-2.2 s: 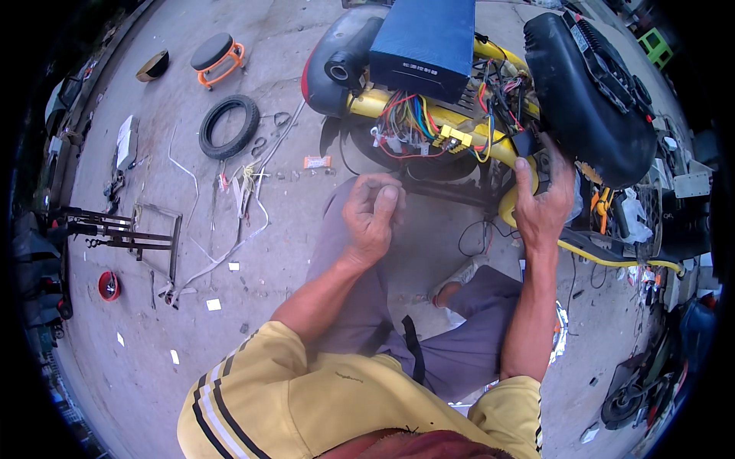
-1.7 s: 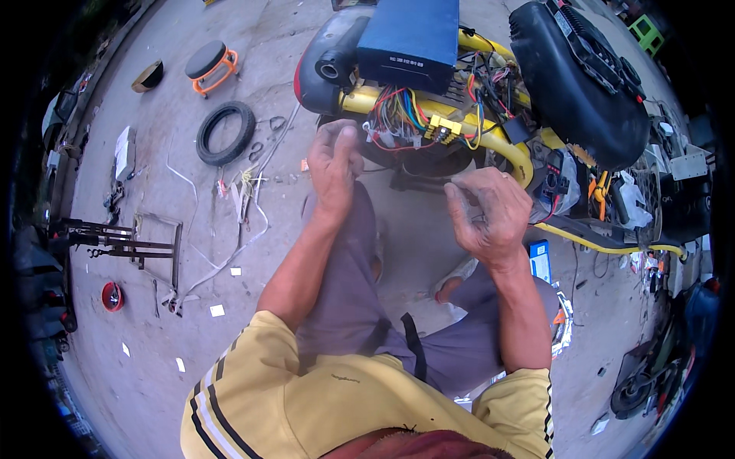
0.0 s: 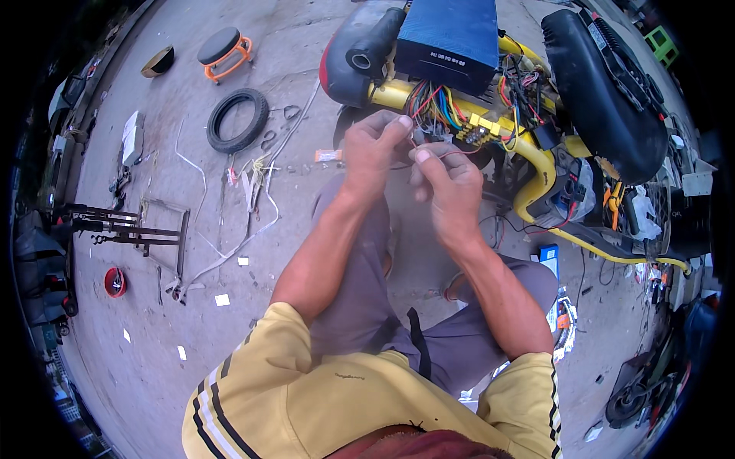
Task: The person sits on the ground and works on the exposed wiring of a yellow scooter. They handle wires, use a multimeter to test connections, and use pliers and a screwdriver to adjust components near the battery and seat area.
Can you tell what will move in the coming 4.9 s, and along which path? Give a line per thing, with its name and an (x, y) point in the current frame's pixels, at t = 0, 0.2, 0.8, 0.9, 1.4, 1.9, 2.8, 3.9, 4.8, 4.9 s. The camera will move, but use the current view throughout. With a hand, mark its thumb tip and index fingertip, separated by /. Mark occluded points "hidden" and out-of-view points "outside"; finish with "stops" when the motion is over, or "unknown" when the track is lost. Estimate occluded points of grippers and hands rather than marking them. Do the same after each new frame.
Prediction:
thin wire with ring terminal: (413, 142) (414, 141) (416, 141) (416, 140) (413, 140) (417, 144) (423, 143) (404, 119) (400, 127) hidden
left hand: (408, 118)/(409, 131) (410, 122)/(413, 132) (412, 135)/(411, 138) (409, 135)/(409, 138) (404, 132)/(413, 141) (413, 131)/(417, 140) (416, 135)/(424, 137) (396, 112)/(403, 120) (437, 151)/(436, 142) (427, 139)/(430, 128)
right hand: (419, 153)/(412, 156) (422, 149)/(414, 153) (416, 153)/(413, 157) (416, 152)/(413, 156) (424, 150)/(412, 160) (420, 153)/(416, 163) (429, 154)/(417, 161) (415, 180)/(415, 187) (416, 202)/(429, 197) (416, 201)/(433, 198)

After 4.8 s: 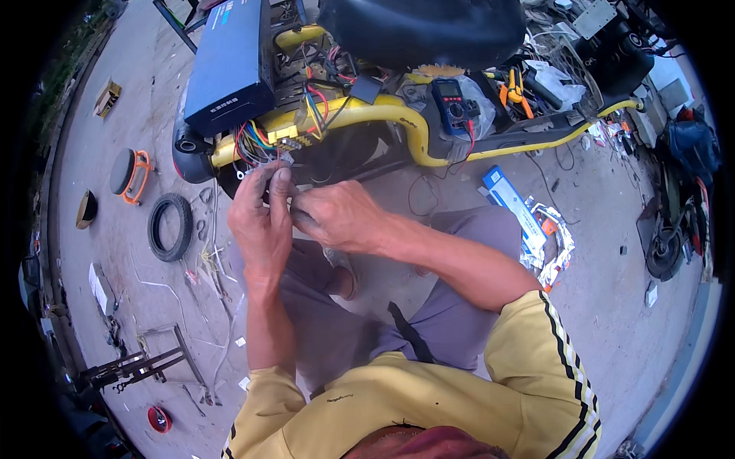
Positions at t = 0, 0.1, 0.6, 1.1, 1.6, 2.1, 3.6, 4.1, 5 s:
clear plastic bag: (556, 83) (556, 83) (556, 83) (556, 83) (556, 83) (556, 83) (563, 83) (570, 70) (576, 71)
black cordless power driver: (542, 92) (542, 92) (542, 92) (542, 92) (542, 92) (542, 92) (537, 95) (554, 81) (529, 112)
left hand: (285, 172)/(283, 164) (268, 169)/(268, 158) (254, 144)/(252, 135) (246, 142)/(247, 132) (250, 154)/(249, 146) (244, 162)/(244, 155) (234, 173)/(233, 159) (231, 172)/(226, 159) (223, 175)/(220, 161)
right hand: (300, 223)/(310, 211) (299, 222)/(314, 210) (350, 257)/(375, 248) (373, 260)/(390, 252) (523, 108)/(527, 106) (520, 113)/(530, 107) (548, 110)/(552, 100) (555, 95)/(566, 91) (530, 78)/(562, 70)

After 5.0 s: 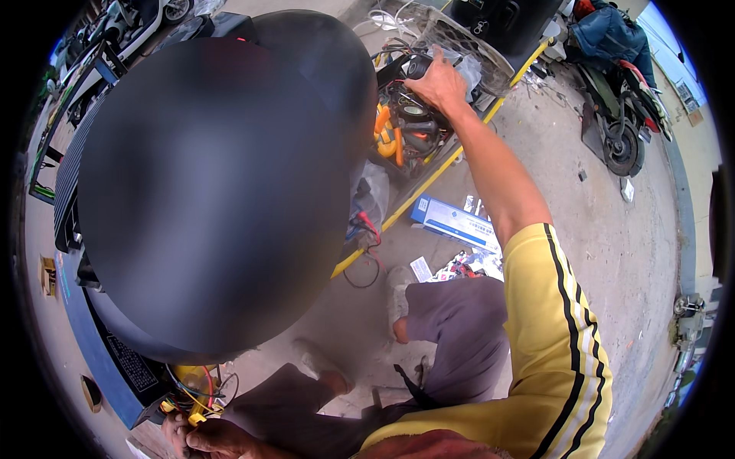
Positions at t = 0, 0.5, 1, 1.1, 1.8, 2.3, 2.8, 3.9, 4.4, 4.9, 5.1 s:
orange-handled wire stripper: (389, 131) (389, 131) (389, 131) (389, 131) (389, 131) (389, 131) (427, 131) (396, 117) stops
yellow clamp meter: (386, 142) (386, 142) (386, 142) (386, 142) (386, 142) (386, 142) (392, 109) (380, 108) (387, 115) (393, 123) (393, 123)
small black device with cable: (418, 68) (449, 59) (424, 81) (424, 93) hidden hidden hidden hidden hidden hidden hidden
left hand: (185, 437)/(173, 422) (185, 435)/(189, 426) (180, 435)/(171, 420) (183, 436)/(170, 420) (181, 435)/(169, 421) (180, 431)/(171, 417) (178, 430)/(170, 417) (176, 432)/(163, 415) (175, 431)/(165, 411) (177, 428)/(169, 415) (178, 429)/(171, 416)
right hand: (406, 82)/(439, 48) (433, 73)/(467, 48) (424, 95)/(440, 52) (427, 98)/(431, 57) (384, 141)/(371, 97) (402, 133)/(382, 111) (419, 117)/(407, 102) (389, 122)/(388, 113) (371, 129)/(375, 113) (450, 121)/(474, 110) (437, 139)/(441, 120)

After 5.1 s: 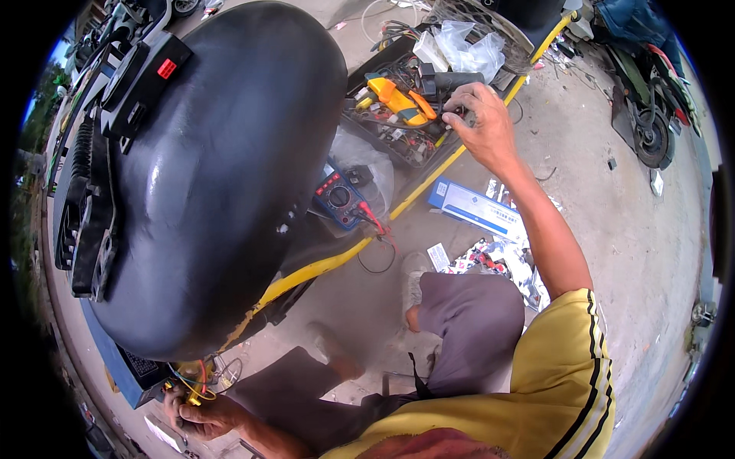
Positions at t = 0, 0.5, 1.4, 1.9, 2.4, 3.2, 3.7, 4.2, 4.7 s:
black cordless power driver: (450, 81) (450, 81) (450, 81) (450, 81) (450, 81) (450, 81) (442, 81) (435, 77) (425, 78)
left hand: (178, 409)/(173, 396) (180, 406)/(177, 392) (186, 388)/(182, 380) (189, 381)/(186, 377) (189, 390)/(183, 384) (180, 391)/(180, 382) (183, 401)/(184, 391) (184, 407)/(179, 392) (186, 409)/(181, 392)
right hand: (450, 121)/(455, 101) (434, 90)/(440, 77) outside (482, 35)/(477, 40) (365, 117)/(369, 110) (366, 136)/(366, 131) (463, 102)/(462, 78) (463, 83)/(462, 64) (438, 90)/(447, 80)

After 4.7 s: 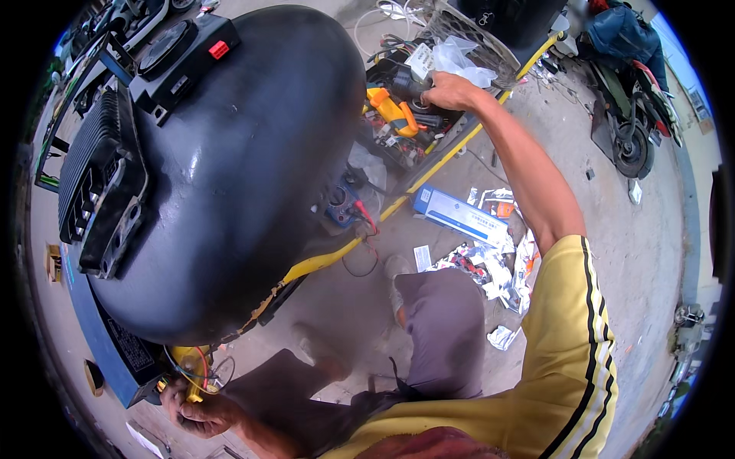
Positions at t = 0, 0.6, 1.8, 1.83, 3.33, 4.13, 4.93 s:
clear plastic bag: (459, 60) (455, 63) (414, 36) (418, 36) (440, 35) hidden hidden
black cordless power driver: (412, 90) (420, 99) (420, 99) (420, 99) (420, 99) (435, 63) (427, 70)
right hand: (424, 102)/(432, 92) (463, 85)/(461, 73) (407, 60)/(433, 49) (408, 61)/(436, 49) (429, 63)/(452, 55) (442, 78)/(450, 68) (410, 124)/(401, 105)

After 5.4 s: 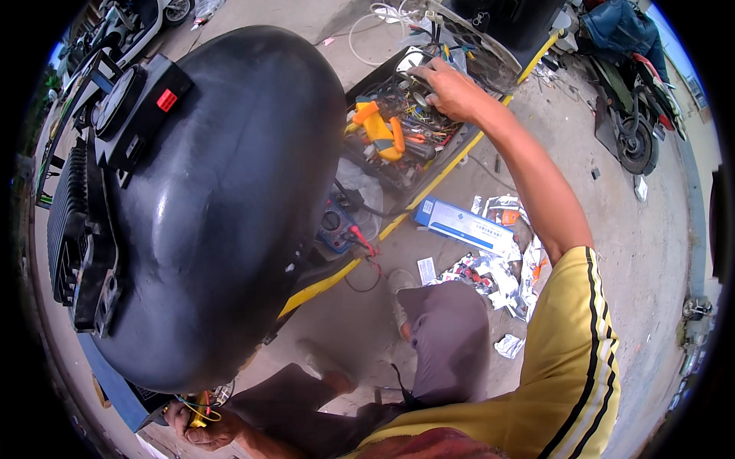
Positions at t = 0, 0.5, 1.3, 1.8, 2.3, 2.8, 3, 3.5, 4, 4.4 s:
roll of black tape: (427, 99) (384, 104) (384, 104) (384, 104) (384, 104) (384, 104) hidden hidden hidden hidden
slim metal socket wrench: hidden (405, 95) (405, 95) (405, 95) (414, 99) (431, 69) (444, 42) (474, 59) (431, 300) (247, 401)
dark blue cardboard box: (124, 392) (124, 392) (131, 388) (130, 380) (125, 380) (127, 377) (127, 373) (112, 349) (123, 369) (128, 374)
left hand: (187, 436)/(177, 408) (191, 437)/(180, 408) (195, 434)/(185, 407) (196, 432)/(190, 402) (195, 431)/(191, 405) (195, 430)/(193, 406) (196, 427)/(191, 405) (196, 415)/(196, 398) (198, 399)/(193, 396) (197, 404)/(187, 405)
right hand: (432, 97)/(413, 73) (437, 117)/(429, 103) (439, 113)/(434, 108) (437, 120)/(430, 112) (442, 118)/(441, 113) (418, 52)/(424, 59) (439, 41)/(442, 44) (480, 75)/(473, 62) (444, 299)/(410, 282) (254, 405)/(254, 394)

